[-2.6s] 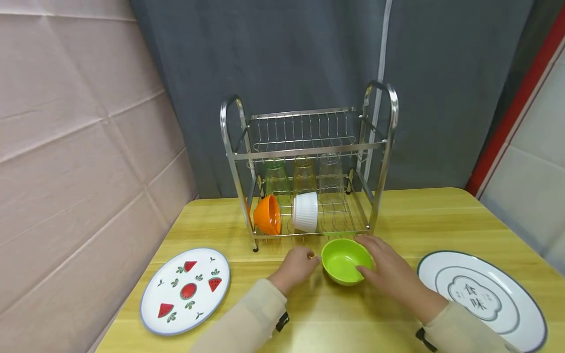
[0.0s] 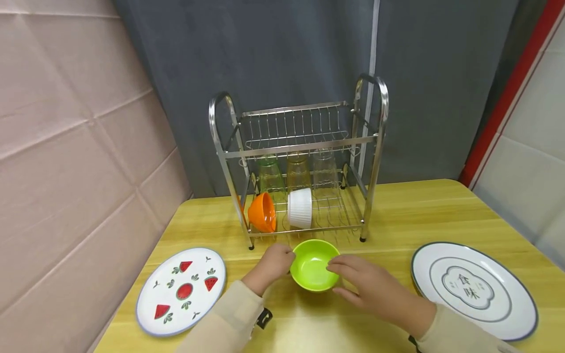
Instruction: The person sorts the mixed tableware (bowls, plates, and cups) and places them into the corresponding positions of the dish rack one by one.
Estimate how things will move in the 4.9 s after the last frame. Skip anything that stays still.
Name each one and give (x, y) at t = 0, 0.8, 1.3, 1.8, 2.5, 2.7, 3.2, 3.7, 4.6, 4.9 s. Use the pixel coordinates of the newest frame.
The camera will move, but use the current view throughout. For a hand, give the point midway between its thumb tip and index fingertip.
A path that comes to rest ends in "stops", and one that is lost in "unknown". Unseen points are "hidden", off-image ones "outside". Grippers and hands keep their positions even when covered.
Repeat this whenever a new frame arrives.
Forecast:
green plastic bowl: (315, 266) (313, 265) (313, 265) (314, 263) (315, 260) (316, 258) (315, 252) (321, 237) (334, 201) (335, 195)
left hand: (293, 262) (289, 262) (287, 262) (287, 260) (294, 255) (297, 250) (286, 231) (267, 220) (232, 202) (231, 199)
right hand: (330, 283) (319, 297) (322, 297) (324, 295) (325, 292) (324, 290) (325, 283) (330, 263) (343, 220) (345, 209)

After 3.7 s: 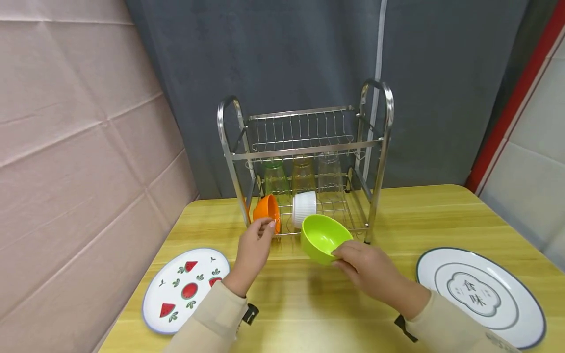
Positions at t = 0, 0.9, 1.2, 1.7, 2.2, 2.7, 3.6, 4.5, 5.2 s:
green plastic bowl: (325, 239) (338, 204) (340, 198) (340, 196) (340, 199) (339, 204) (339, 209) stops
left hand: (272, 222) (238, 203) (237, 200) (238, 192) (241, 188) (241, 189) stops
right hand: (334, 265) (348, 222) (349, 212) (348, 204) (348, 203) (346, 205) (346, 209) (344, 213) (348, 209)

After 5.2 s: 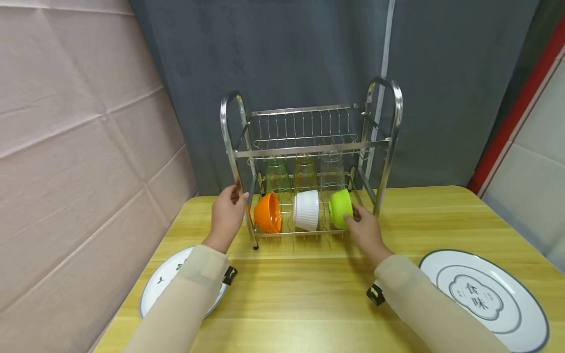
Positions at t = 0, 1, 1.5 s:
left hand: (241, 190) (217, 212) (198, 229)
right hand: (351, 209) (347, 218) (343, 230)

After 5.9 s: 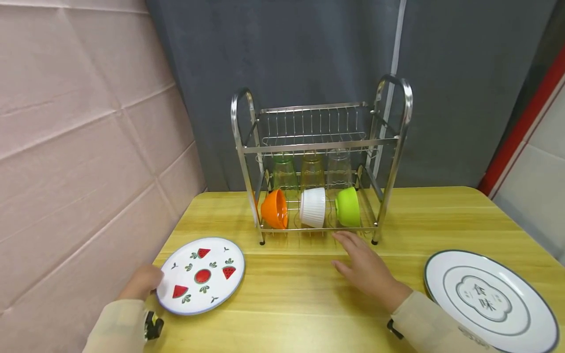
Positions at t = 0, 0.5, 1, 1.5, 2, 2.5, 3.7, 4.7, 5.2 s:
white plate with watermelon pattern: hidden (215, 279) (229, 277) (246, 274) (264, 270) (280, 267) (297, 263) (313, 257) (321, 251)
right hand: (333, 250) (335, 250) (335, 250) (331, 252) (323, 258) (326, 256) (339, 254) (355, 242) (364, 231)

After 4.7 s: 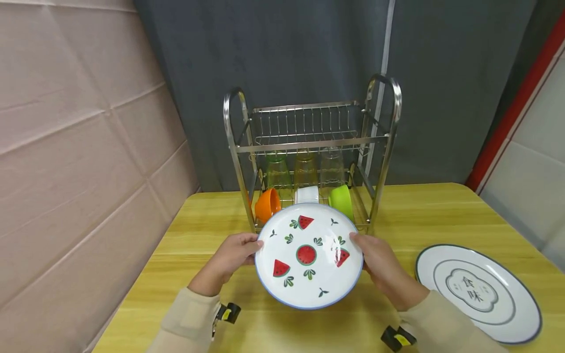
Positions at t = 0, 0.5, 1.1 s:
white plate with watermelon pattern: (307, 255) (315, 248) (328, 229)
left hand: (263, 243) (269, 240) (260, 216)
right hand: (349, 239) (357, 227) (371, 203)

